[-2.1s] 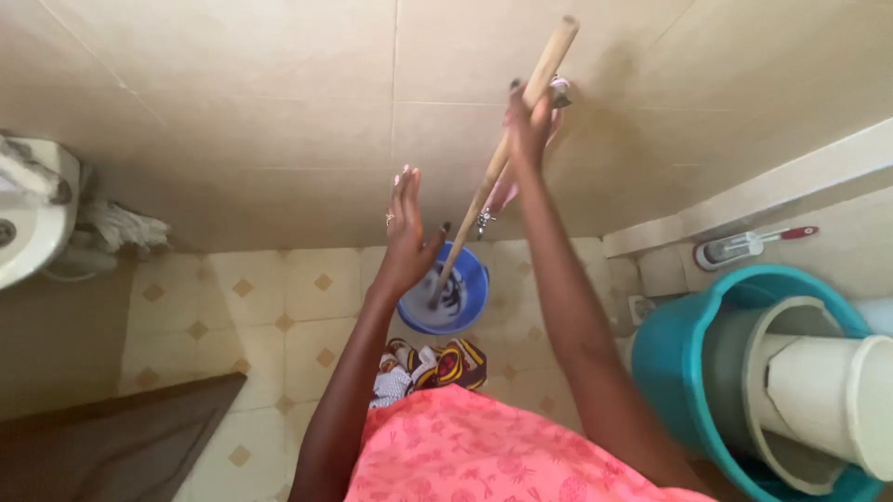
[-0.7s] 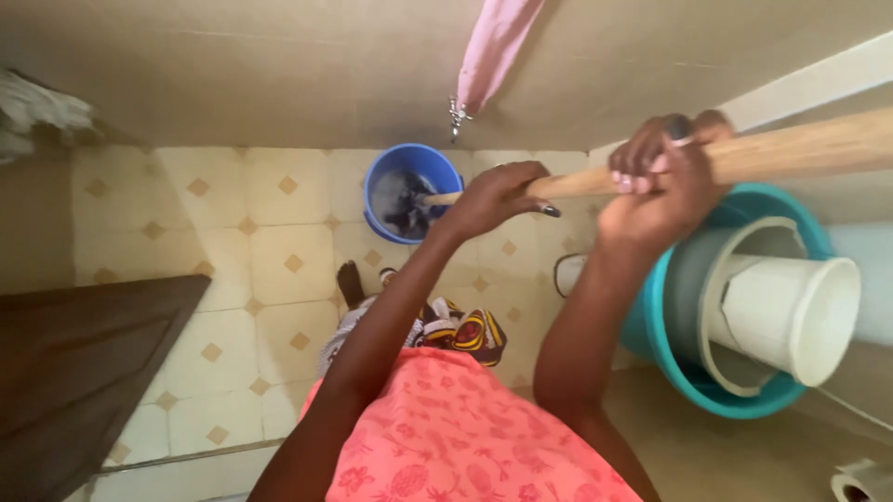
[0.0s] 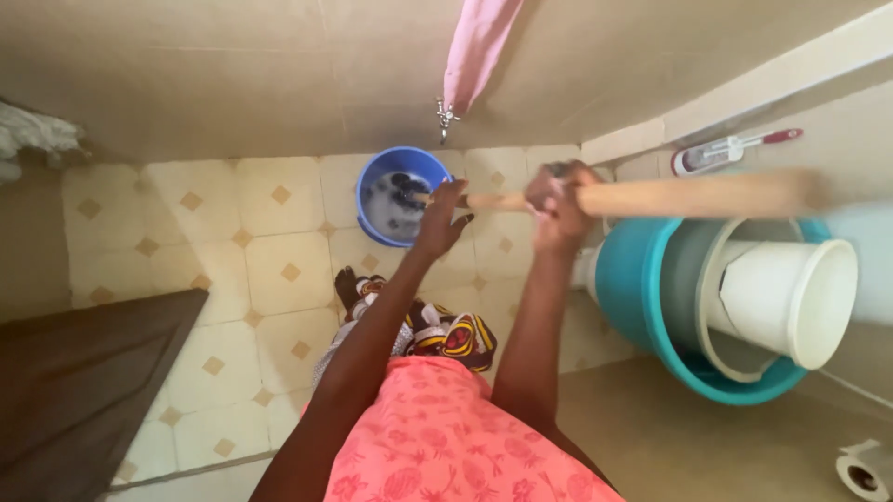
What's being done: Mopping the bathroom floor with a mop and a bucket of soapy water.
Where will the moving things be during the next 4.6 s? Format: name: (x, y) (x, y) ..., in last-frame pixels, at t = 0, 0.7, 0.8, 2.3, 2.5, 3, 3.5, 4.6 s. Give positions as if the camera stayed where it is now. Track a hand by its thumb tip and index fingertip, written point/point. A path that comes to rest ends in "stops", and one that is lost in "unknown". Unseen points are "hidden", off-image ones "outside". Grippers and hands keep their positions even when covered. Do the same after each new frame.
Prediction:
wooden-handled string mop: (481, 202) (517, 258) (527, 263) (400, 205) (333, 209) (353, 244) (374, 233) outside
dark brown wooden door: (81, 383) (81, 383) (81, 383) (81, 383) (81, 383) (81, 383) (81, 383) outside
left hand: (472, 222)/(466, 188) (519, 248)/(510, 241) (535, 254)/(523, 244) (475, 213)/(475, 195) (390, 215)/(396, 199) (419, 249)/(421, 244) (444, 255)/(445, 250) (90, 328)/(57, 328)
right hand: (557, 183)/(564, 191) (857, 392)/(787, 389) outside/(817, 452) (779, 286)/(816, 284) (568, 213)/(572, 224) (510, 253)/(502, 257) (555, 230)/(543, 249) outside/(37, 145)

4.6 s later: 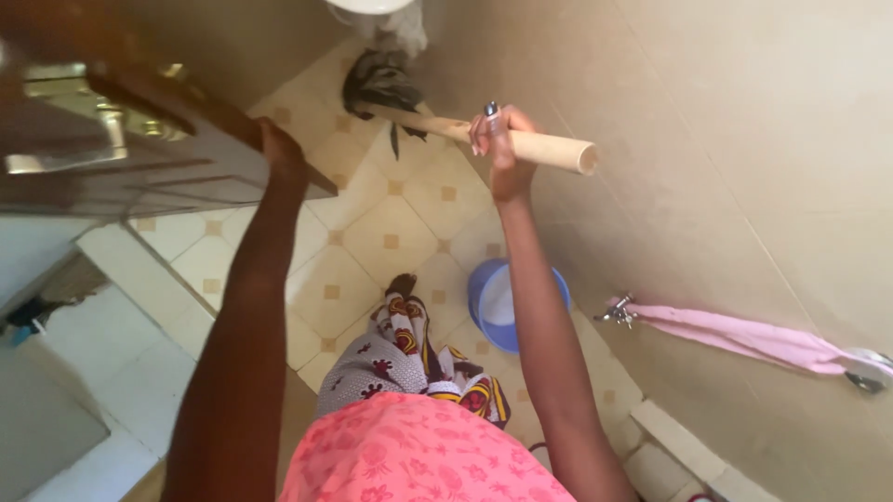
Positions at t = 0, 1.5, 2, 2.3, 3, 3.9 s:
wooden-handled string mop: (449, 128) (373, 193) (347, 220) (363, 212) (499, 285) (479, 287)
dark brown wooden door: (147, 139) (38, 375) (40, 378) (111, 353) stops
left hand: (285, 155)/(270, 133) (182, 437)/(157, 416) (176, 427)/(152, 416) (324, 257)/(287, 219) (555, 330)/(560, 316) (517, 354)/(521, 349)
right hand: (494, 114)/(491, 143) (399, 183)/(404, 198) (344, 214)/(354, 227) (353, 207)/(368, 224) (600, 366)/(585, 372) (606, 453)/(610, 448)

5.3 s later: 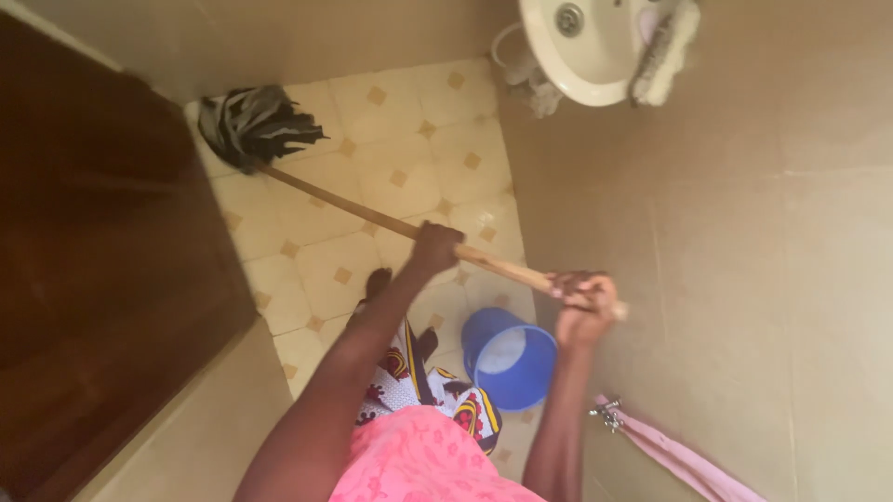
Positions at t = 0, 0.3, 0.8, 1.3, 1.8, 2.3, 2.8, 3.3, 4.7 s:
wooden-handled string mop: (400, 227) (513, 231) (573, 308) (432, 228) (364, 263) (425, 387) (569, 376) (557, 400) (417, 430)
left hand: (455, 255)/(458, 248) (576, 276)/(586, 264) (634, 371)/(639, 362) (485, 249)/(488, 243) (435, 225)/(432, 220) (464, 333)/(462, 333) (609, 365)/(608, 367) (607, 429)/(614, 422) (472, 377)/(460, 374)
right hand: (597, 290)/(585, 287) (768, 361)/(743, 363) (848, 488)/(816, 489) (630, 283)/(634, 285) (593, 222)/(566, 223) (595, 354)/(586, 363) outside outside (615, 407)/(605, 424)

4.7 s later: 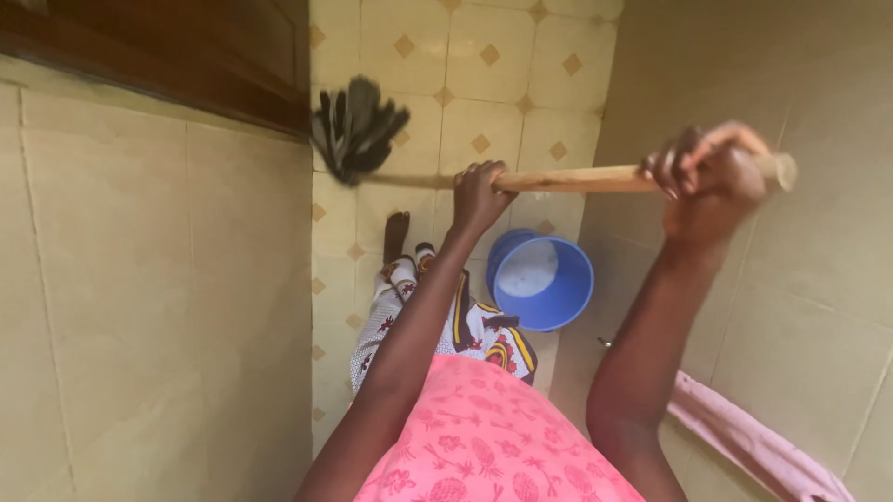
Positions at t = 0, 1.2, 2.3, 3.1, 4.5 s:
wooden-handled string mop: (449, 181) (647, 213) (451, 233) (434, 355) (487, 397)
left hand: (518, 185)/(507, 177) (663, 260)/(665, 259) (426, 297)/(429, 293) (393, 355)/(408, 359) (418, 367)/(424, 374)
right hand: (723, 139)/(696, 169) (874, 407)/(851, 410) (486, 491)/(489, 477) outside (318, 463)/(341, 442)

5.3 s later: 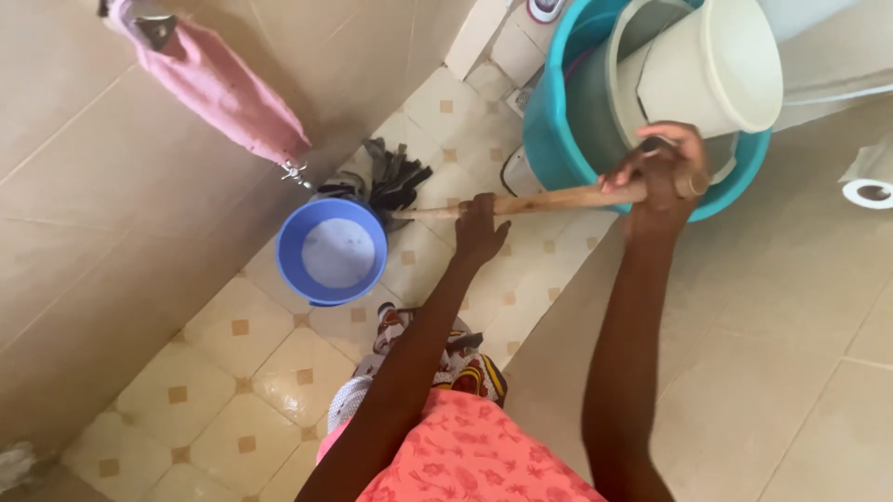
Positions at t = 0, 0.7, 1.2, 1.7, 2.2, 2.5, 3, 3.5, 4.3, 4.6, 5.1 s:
wooden-handled string mop: (453, 212) (534, 113) (533, 53) (491, 27) (452, 34) outside outside outside (516, 19) (510, 10) outside
left hand: (508, 225)/(494, 196) (526, 136)/(516, 120) (535, 96)/(534, 77) (527, 88)/(518, 84) (487, 92)/(480, 92) (522, 3)/outside (557, 19)/(550, 12) (541, 80)/(547, 61) (534, 109)/(544, 88) (532, 86)/(533, 72) (558, 37)/(556, 34)
right hand: (641, 152)/(633, 146) (664, 15)/(665, 50) (632, 41)/(621, 63) outside outside outside outside outside outside outside outside

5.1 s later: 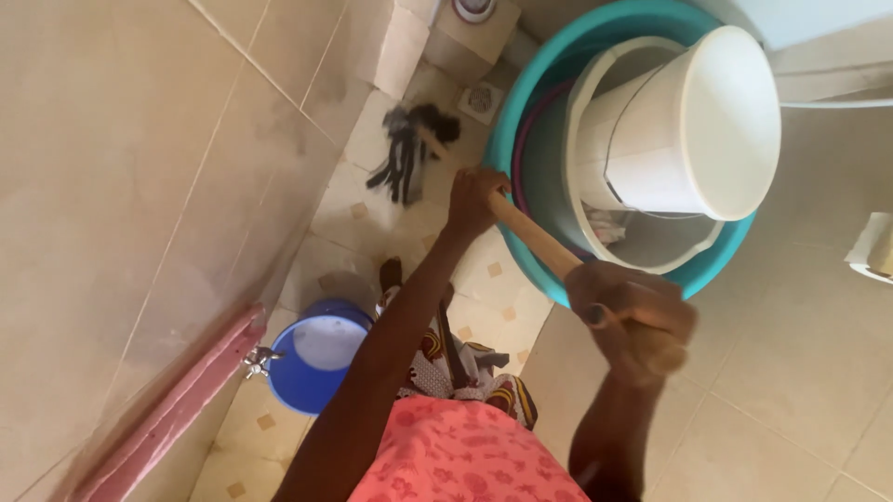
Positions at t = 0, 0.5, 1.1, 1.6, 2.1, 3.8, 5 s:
wooden-handled string mop: (472, 179) (475, 222) (461, 357) (548, 488) outside outside (615, 417)
left hand: (508, 194)/(505, 192) (514, 240)/(511, 234) (485, 354)/(488, 354) (554, 480)/(559, 486) outside outside (573, 425)/(596, 421)
right hand: (598, 301)/(611, 325) (689, 382)/(667, 371) (669, 497)/outside outside outside outside outside

